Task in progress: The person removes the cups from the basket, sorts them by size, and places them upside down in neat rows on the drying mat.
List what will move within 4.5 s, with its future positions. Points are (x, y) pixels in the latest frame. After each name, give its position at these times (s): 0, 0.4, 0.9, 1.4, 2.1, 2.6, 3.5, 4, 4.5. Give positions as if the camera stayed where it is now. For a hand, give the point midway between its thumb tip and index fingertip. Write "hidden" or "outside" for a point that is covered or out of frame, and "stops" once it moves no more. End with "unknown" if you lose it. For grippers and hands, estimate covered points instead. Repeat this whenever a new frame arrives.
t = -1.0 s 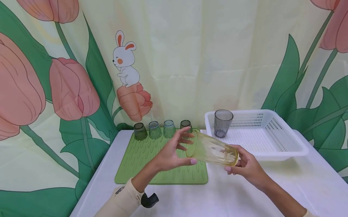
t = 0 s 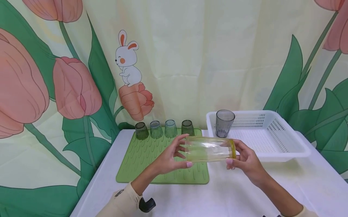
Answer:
tall yellow transparent cup: (210, 149) (203, 148) (194, 149) (189, 147) (173, 145) (160, 143) (144, 139) (136, 141) (135, 140)
left hand: (193, 148) (188, 149) (177, 153) (154, 162) (134, 170) (132, 171) stops
right hand: (229, 151) (223, 147) (209, 142) (198, 139) (175, 136) (161, 134) (144, 129) (135, 132) (134, 132)

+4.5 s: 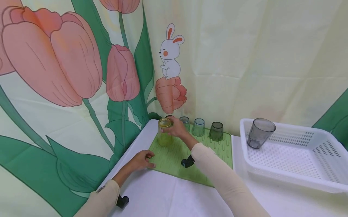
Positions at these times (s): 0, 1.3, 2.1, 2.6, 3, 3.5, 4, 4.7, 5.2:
left hand: (156, 162) (157, 162) (156, 162) (157, 162) (166, 157) (191, 153) (211, 149) (228, 137) (235, 133)
right hand: (165, 124) (171, 127) (190, 130) (202, 140) (214, 146) (235, 148) (262, 127) (268, 123) (266, 128)

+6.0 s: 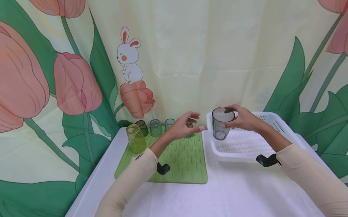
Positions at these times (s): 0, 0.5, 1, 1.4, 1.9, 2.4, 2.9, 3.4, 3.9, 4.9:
tall gray transparent cup: (222, 124) (214, 131) (207, 137) (200, 136) (200, 131) (196, 133) (197, 135) (201, 143) (194, 142) (168, 134)
left hand: (204, 122) (210, 125) (207, 131) (201, 125) (199, 120) (193, 122) (184, 128) (184, 138) (177, 141) (142, 163)
right hand: (225, 118) (217, 128) (213, 133) (208, 132) (194, 150) (195, 149) (209, 148) (216, 149) (210, 143) (178, 127)

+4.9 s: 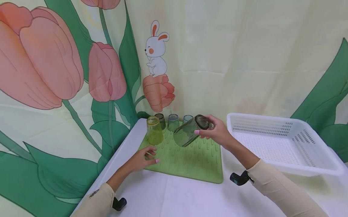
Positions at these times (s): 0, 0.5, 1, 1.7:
tall gray transparent cup: (191, 131) (183, 128) (177, 127) (174, 128)
left hand: (159, 155) (153, 159) stops
right hand: (199, 126) (186, 122) (179, 122) (176, 123)

